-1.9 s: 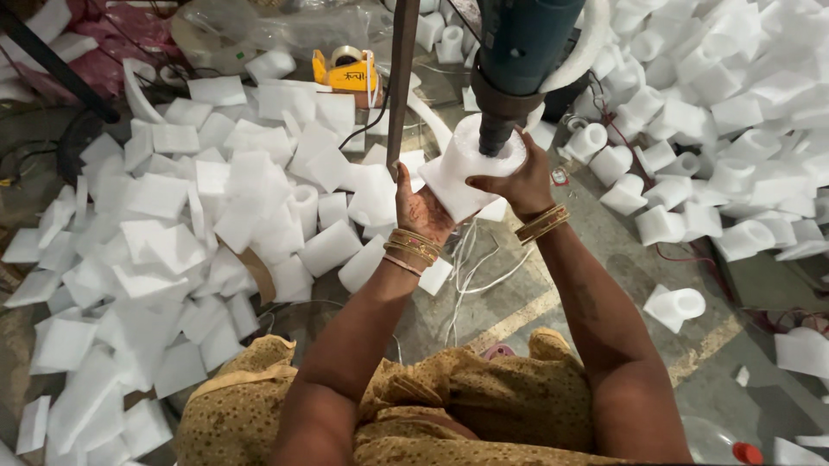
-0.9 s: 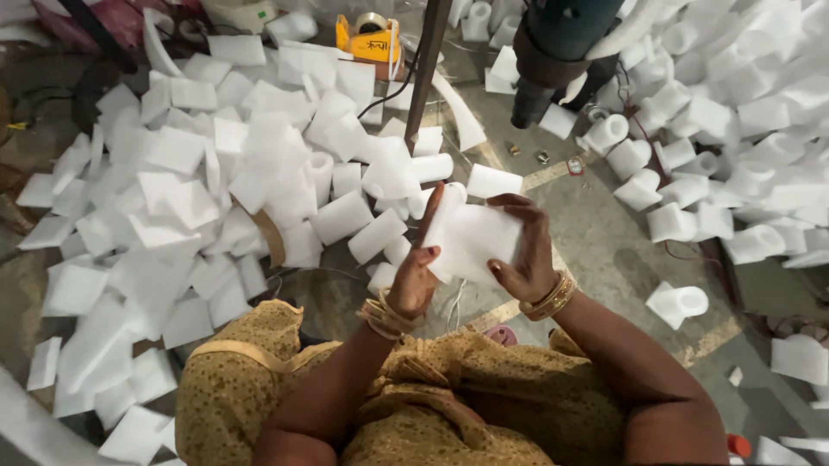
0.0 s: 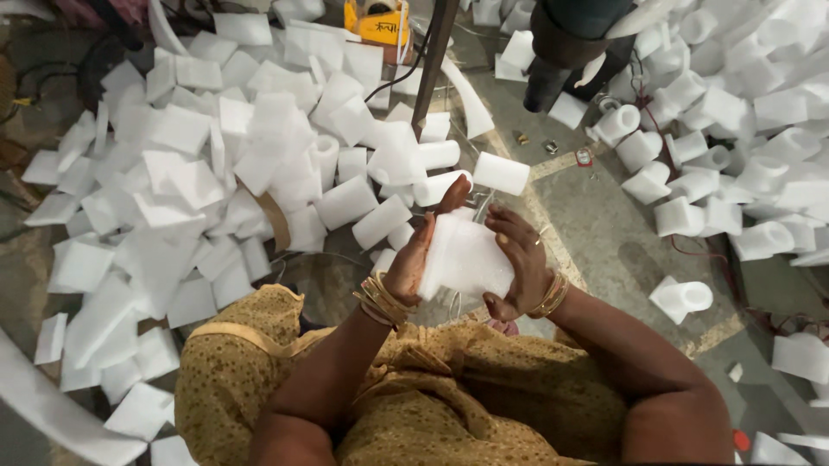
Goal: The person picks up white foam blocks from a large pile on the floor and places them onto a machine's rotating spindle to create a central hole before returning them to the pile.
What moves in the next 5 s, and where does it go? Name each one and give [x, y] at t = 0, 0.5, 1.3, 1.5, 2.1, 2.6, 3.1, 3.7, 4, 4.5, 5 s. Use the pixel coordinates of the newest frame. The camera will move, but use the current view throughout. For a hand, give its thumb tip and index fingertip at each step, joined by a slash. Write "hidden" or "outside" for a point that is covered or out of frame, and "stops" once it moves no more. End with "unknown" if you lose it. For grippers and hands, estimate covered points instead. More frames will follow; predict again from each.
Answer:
white foam tube with square base: [466, 256] [467, 253] [456, 249] [455, 244] [454, 236] hidden hidden hidden hidden hidden hidden
long white foam tube: [381, 221] [381, 221] [381, 221] [381, 221] [381, 221] [381, 221] [381, 221] [381, 221] [383, 208] [371, 223] [346, 243]
left hand: [428, 217]/[464, 183] [428, 222]/[452, 179] [438, 223]/[461, 185] [442, 226]/[457, 177] [431, 218]/[438, 179] [336, 209]/[327, 210] [366, 206]/[350, 212] [371, 217]/[341, 224] [378, 207]/[341, 208] [369, 214]/[339, 204] [358, 254]/[329, 245]
right hand: [488, 289]/[500, 230] [489, 273]/[501, 210] [472, 289]/[472, 248] [483, 272]/[477, 233] [498, 232]/[475, 204] [631, 184]/[636, 177] [506, 231]/[496, 222] [465, 272]/[461, 258] [466, 277]/[461, 264] [449, 241]/[449, 222] [443, 259]/[437, 239]

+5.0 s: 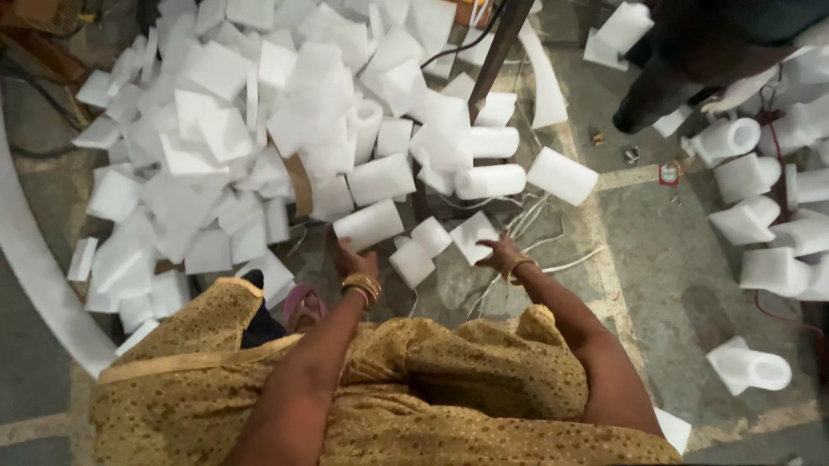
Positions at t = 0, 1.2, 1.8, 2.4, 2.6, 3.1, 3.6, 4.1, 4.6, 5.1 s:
white foam tube: [411, 264] [417, 258] [441, 220] [539, 324] [591, 299] [577, 279] [566, 246] [598, 157] [609, 140] [606, 139]
flat white foam square: [475, 238] [479, 244] [474, 247] [490, 279] [482, 249] [512, 282] [517, 255] [548, 180] [556, 161] [554, 165]
left hand: [375, 243]/[346, 228] [418, 249]/[417, 228] [442, 239]/[455, 221] [463, 268]/[495, 269] [456, 249]/[479, 242] [457, 238]/[525, 246] [467, 215]/[546, 236] [482, 134]/[575, 155] [483, 116]/[572, 133] [480, 116]/[573, 131]
right hand: [470, 267]/[470, 241] [490, 251]/[495, 246] [518, 271]/[544, 224] [508, 377]/[576, 264] [548, 339]/[638, 250] [542, 309]/[621, 241] [540, 274]/[613, 205] [560, 193]/[639, 113] [572, 171]/[651, 95] [568, 171]/[648, 96]

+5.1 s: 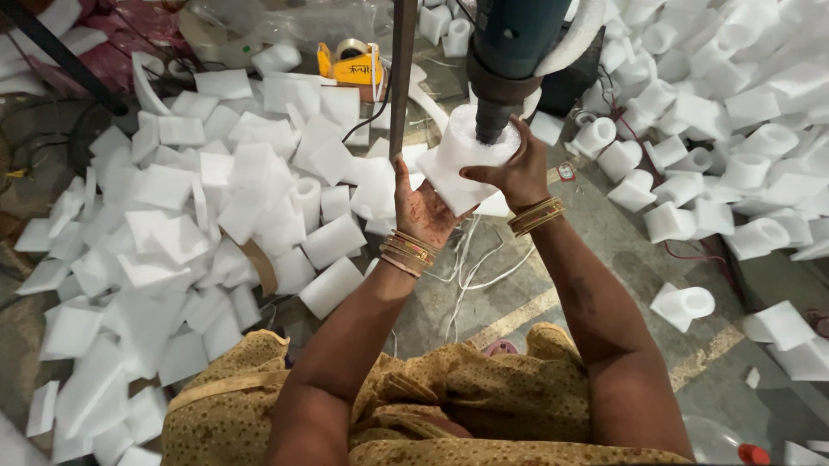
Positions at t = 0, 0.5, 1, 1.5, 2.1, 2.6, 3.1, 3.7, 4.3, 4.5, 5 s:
white foam tube: [477, 146] [461, 229] [472, 289] [467, 288] [458, 285] [455, 288] hidden hidden hidden hidden hidden
flat white foam square: [455, 177] [428, 240] [431, 282] [426, 286] [425, 285] [426, 299] hidden hidden hidden hidden hidden
left hand: [390, 157]/[458, 150] [384, 220]/[427, 206] [410, 286]/[430, 241] [398, 287]/[422, 225] [405, 263]/[421, 224] [401, 248]/[409, 240] [576, 403]/[598, 393] [549, 431]/[567, 407] outside/[586, 457] [495, 380]/[516, 359] [303, 290]/[291, 297]
right hand: [461, 174]/[491, 113] [455, 271]/[472, 194] [485, 326]/[493, 253] [495, 298]/[491, 243] [480, 274]/[471, 241] [471, 274]/[473, 268] [726, 229]/[726, 214] [543, 315]/[543, 298] [433, 268]/[430, 254] [415, 266]/[418, 256] [381, 273]/[398, 270]

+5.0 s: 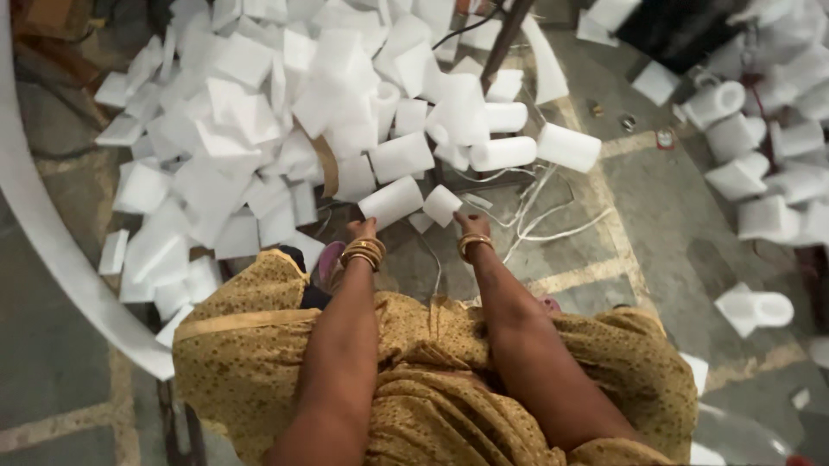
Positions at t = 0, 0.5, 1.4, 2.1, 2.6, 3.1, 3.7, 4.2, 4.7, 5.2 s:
white foam tube: [442, 205] [447, 203] [449, 214] [448, 231] [444, 250] [455, 195] [499, 162] [558, 176] [606, 139] [664, 97]
flat white foam square: hidden hidden hidden [381, 169] [381, 169] [399, 170] [471, 183] [519, 200] [566, 173] [610, 141]
left hand: [377, 198]/[363, 203] [349, 156]/[331, 156] [369, 106]/[355, 92] [349, 171]/[337, 178] [379, 161]/[354, 167] [390, 152]/[394, 149] [458, 146]/[481, 133] [501, 160]/[539, 160] [532, 135]/[573, 130] [564, 100]/[613, 91]
right hand: [453, 206]/[469, 209] [443, 191]/[456, 191] [427, 214]/[446, 206] [429, 223]/[454, 197] [425, 258]/[444, 226] [438, 198]/[482, 158] [469, 190]/[534, 115] [534, 184]/[580, 151] [576, 152]/[619, 113] [614, 119]/[682, 60]

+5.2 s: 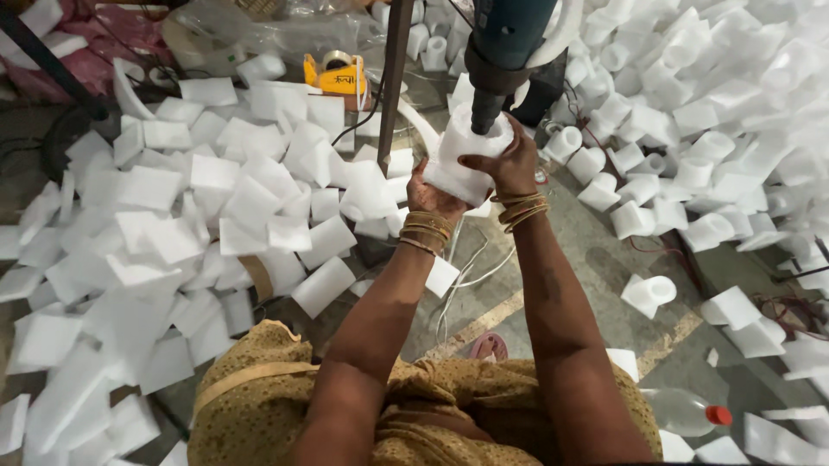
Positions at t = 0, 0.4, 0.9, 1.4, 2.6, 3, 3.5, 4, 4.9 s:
white foam tube: [475, 141] [478, 143] [481, 180] [540, 224] [546, 264] [509, 260] [479, 246] [449, 237] hidden
flat white foam square: [456, 179] [456, 178] [471, 202] [559, 242] [558, 247] [512, 248] [471, 237] [436, 234] hidden
left hand: [424, 157]/[457, 142] [422, 157]/[456, 142] [431, 192]/[460, 177] [504, 220]/[530, 220] [507, 232]/[525, 207] [474, 233]/[482, 205] [448, 220]/[458, 204] [401, 210]/[418, 206] [307, 247]/[303, 251]
right hand: [460, 162]/[489, 112] [462, 161]/[490, 113] [466, 204]/[495, 155] [534, 251]/[557, 194] [568, 261]/[570, 235] [533, 247]/[524, 231] [498, 222]/[482, 224] [464, 229]/[456, 220] [513, 230]/[510, 220]

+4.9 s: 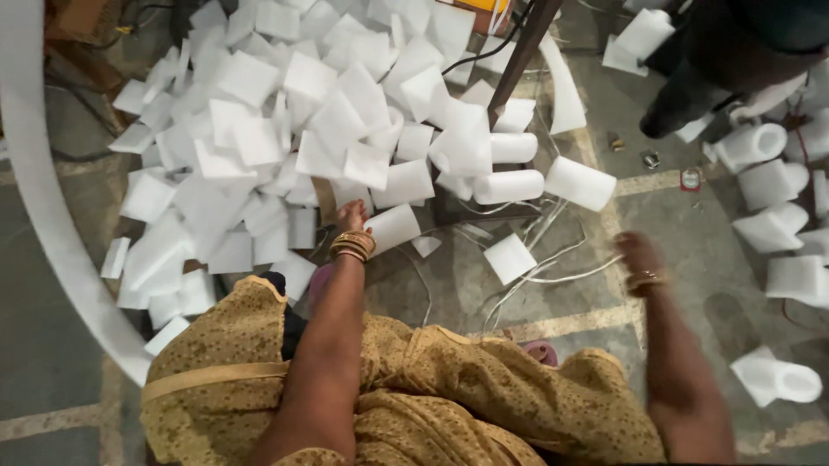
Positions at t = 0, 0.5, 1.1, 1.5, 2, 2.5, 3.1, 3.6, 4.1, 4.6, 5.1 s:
flat white foam square: [509, 259] [509, 259] [521, 249] [484, 259] [452, 277] [451, 257] [455, 280] [456, 272] [555, 291] [569, 341] [569, 326]
white foam tube: [508, 186] [508, 186] [508, 186] [511, 177] [478, 206] [467, 239] [506, 281] [547, 282] [596, 287] [613, 311] [627, 271]
left hand: [359, 194]/[357, 196] [425, 188]/[418, 185] [481, 268]/[462, 247] [474, 266]/[464, 258] [454, 283]/[448, 275] [449, 254]/[437, 245] [462, 278]/[454, 263] [466, 255]/[456, 246] [532, 245]/[552, 234] [538, 248]/[598, 255] [527, 241]/[585, 243]
right hand: [606, 246]/[607, 231] [529, 273]/[534, 249] [509, 257]/[520, 239] [515, 193]/[529, 181] [489, 203]/[497, 200] [484, 241]/[481, 232] [516, 270]/[514, 268] [551, 283]/[560, 268] [592, 322]/[608, 290] [581, 336]/[662, 237] [585, 297]/[654, 217]

